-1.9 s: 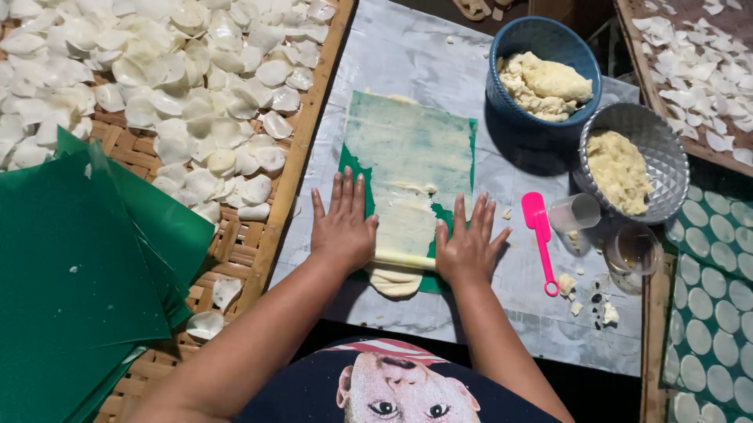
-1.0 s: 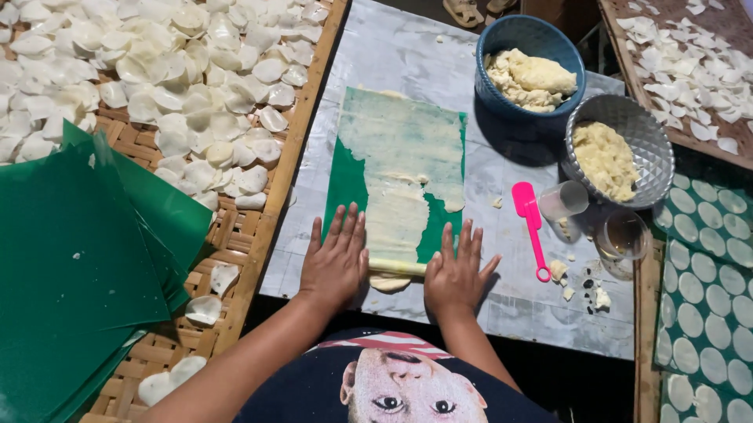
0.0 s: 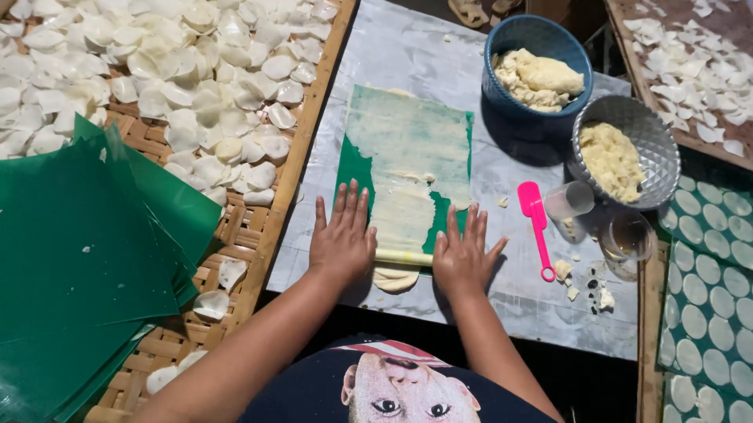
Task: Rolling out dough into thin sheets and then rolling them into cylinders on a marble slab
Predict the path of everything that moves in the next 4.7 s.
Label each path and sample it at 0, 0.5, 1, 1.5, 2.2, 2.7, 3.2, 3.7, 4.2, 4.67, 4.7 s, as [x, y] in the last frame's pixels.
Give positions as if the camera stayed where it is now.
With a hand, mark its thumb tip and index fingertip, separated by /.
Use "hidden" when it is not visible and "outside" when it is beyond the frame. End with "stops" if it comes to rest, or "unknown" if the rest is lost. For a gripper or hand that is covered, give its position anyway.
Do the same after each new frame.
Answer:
pale yellow rolling pin: [404, 257] [402, 256] [403, 264] [412, 270] [409, 259] [402, 243] [402, 248] [410, 245] [422, 179] stops
left hand: [374, 229]/[365, 192] [373, 232]/[366, 197] [376, 253]/[365, 214] [376, 277]/[372, 237] [346, 258]/[359, 240] [349, 242]/[359, 222] [344, 243]/[357, 223] [340, 242]/[354, 224] [374, 168]/[385, 160] [406, 131]/[394, 101] [407, 132]/[393, 102]
right hand: [439, 232]/[452, 208] [439, 237]/[448, 205] [438, 249]/[448, 220] [434, 279]/[452, 247] [446, 281]/[444, 258] [439, 192]/[436, 178] [429, 190]/[431, 185] [506, 229]/[514, 209] [445, 189]/[453, 185] [454, 157]/[459, 142] [455, 158]/[460, 140]

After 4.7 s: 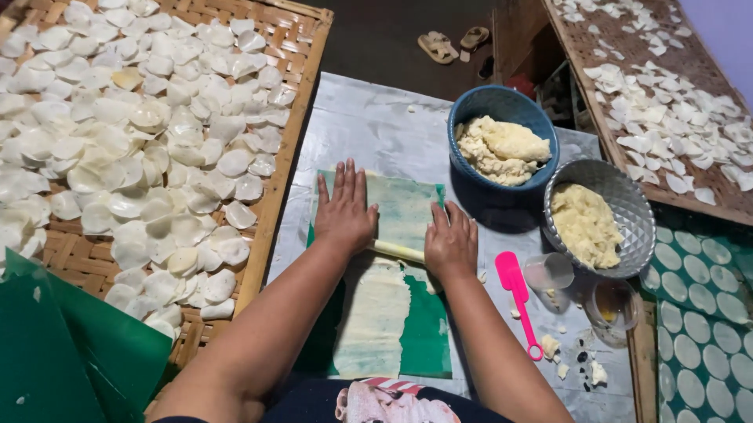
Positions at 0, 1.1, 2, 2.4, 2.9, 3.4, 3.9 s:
pale yellow rolling pin: [400, 251] [389, 258] [378, 298] [378, 304] [377, 330] [371, 353] [376, 348]
left hand: [376, 206]/[360, 173] [369, 235]/[357, 202] [357, 299]/[338, 269] [348, 263]/[330, 229] [347, 302]/[316, 264] [335, 338]/[321, 298] [344, 305]/[321, 268]
right hand: [430, 226]/[434, 205] [419, 245]/[432, 216] [408, 300]/[413, 273] [402, 267]/[410, 236] [402, 302]/[415, 268] [402, 336]/[405, 300] [401, 302]/[413, 270]

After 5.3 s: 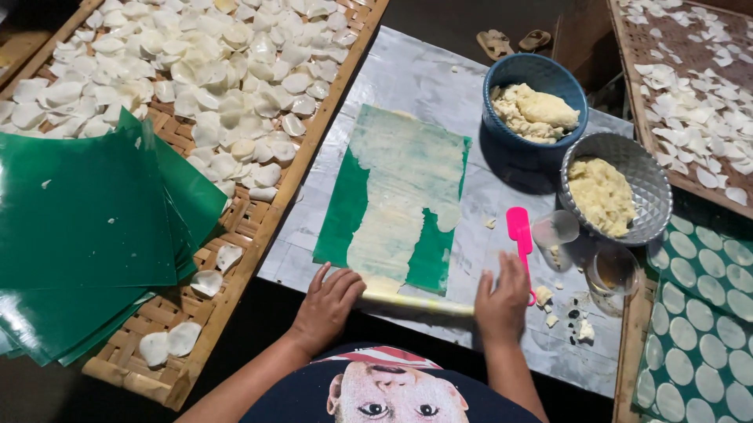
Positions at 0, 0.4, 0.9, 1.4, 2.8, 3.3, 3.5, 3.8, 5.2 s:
pale yellow rolling pin: [406, 303] [388, 335] [389, 334] [386, 333] [413, 332] [504, 309] [508, 310] [512, 299] [500, 250]
pink spatula: [522, 248] [524, 248] [454, 256] [385, 269] [452, 343] [538, 338] [540, 333] [540, 321] [512, 242]
flat offcut of dough: [379, 288] [379, 288] [379, 288] [379, 288] [382, 294] [377, 275] [414, 266] [429, 272] [423, 272]
left hand: [353, 298]/[361, 282] [358, 306]/[370, 283] [359, 309]/[373, 287] [360, 301]/[374, 286] [371, 302]/[377, 286] [369, 274]/[374, 266] [409, 261]/[417, 254] [430, 268]/[435, 262] [374, 243]/[381, 234]
right hand: [487, 275]/[503, 255] [521, 266]/[528, 260] [458, 270]/[456, 261] [395, 277]/[395, 276] [448, 364]/[442, 357] [512, 340]/[506, 338] [512, 337]/[509, 327] [516, 329]/[515, 313] [496, 260]/[503, 248]

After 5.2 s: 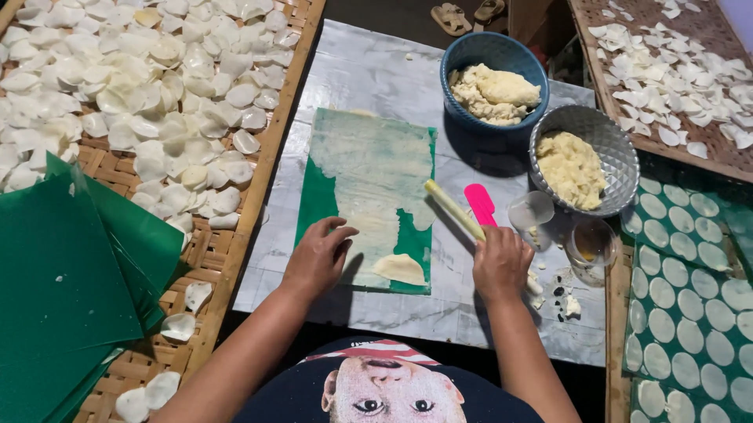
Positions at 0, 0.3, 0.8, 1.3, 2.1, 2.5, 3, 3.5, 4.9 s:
pale yellow rolling pin: [479, 233] [423, 266] [420, 267] [420, 279] [422, 284] [424, 259] [424, 244] [426, 272] [422, 243]
left hand: [348, 247]/[354, 236] [364, 224]/[364, 207] [372, 233]/[364, 200] [374, 252]/[367, 216] [379, 285]/[380, 247] [384, 232]/[376, 199] [386, 198]/[372, 169] [380, 269]/[387, 229] [386, 240]/[380, 202]
right hand: [476, 243]/[482, 230] [426, 274]/[423, 259] [438, 248]/[442, 221] [441, 270]/[445, 237] [437, 294]/[448, 262] [439, 243]/[450, 213] [442, 215]/[454, 186] [433, 290]/[446, 256] [432, 254]/[449, 220]

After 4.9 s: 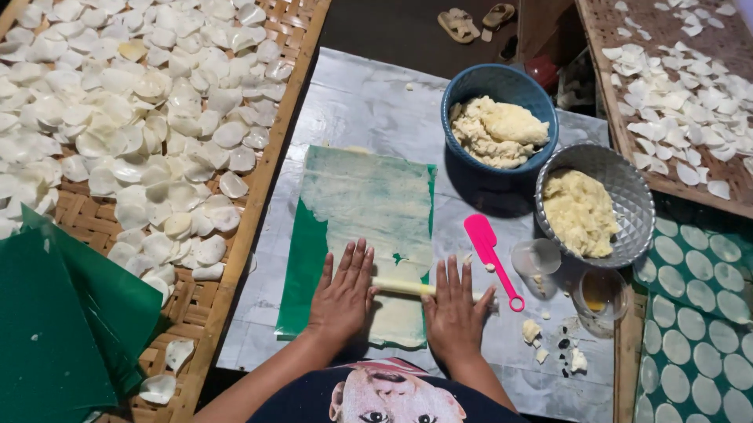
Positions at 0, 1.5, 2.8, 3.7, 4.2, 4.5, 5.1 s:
pale yellow rolling pin: [414, 289] [401, 265] [387, 239] [383, 258] [382, 270] [384, 278] [393, 302]
left hand: [374, 287]/[368, 247] [361, 241]/[352, 209] [353, 195]/[333, 167] [348, 232]/[336, 200] [358, 263]/[346, 227] [353, 284]/[354, 249] [352, 304]/[355, 292]
right hand: [425, 298]/[443, 263] [415, 244]/[421, 214] [412, 202]/[411, 176] [406, 231]/[410, 200] [406, 265]/[407, 234] [421, 292]/[414, 264] [468, 311]/[463, 292]

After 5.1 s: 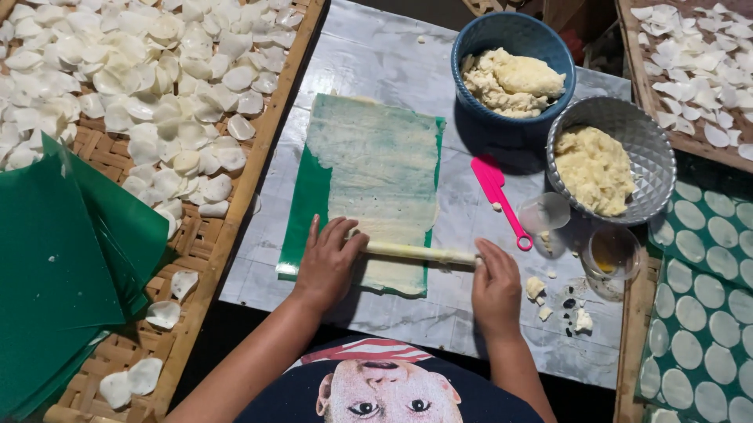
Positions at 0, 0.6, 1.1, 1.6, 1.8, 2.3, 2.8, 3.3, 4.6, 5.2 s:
pale yellow rolling pin: [402, 250] [406, 255] [405, 253] [411, 257] [404, 260] [367, 250] [351, 257] [330, 238] [418, 271] [431, 252]
left hand: [362, 250]/[366, 238] [369, 254]/[375, 245] [367, 250]/[377, 237] [370, 256]/[378, 245] [359, 267]/[370, 249] [317, 251]/[324, 239] [300, 259]/[309, 248] [284, 243]/[282, 249] [389, 282]/[391, 262] [407, 231]/[407, 202]
right hand: [478, 263]/[473, 243] [436, 267]/[444, 254] [466, 269]/[471, 255] [488, 266]/[485, 248] [472, 269]/[478, 251] [460, 254]/[461, 253] [450, 263]/[446, 250] [463, 257]/[464, 245] [455, 282]/[480, 284] [477, 245]/[479, 231]

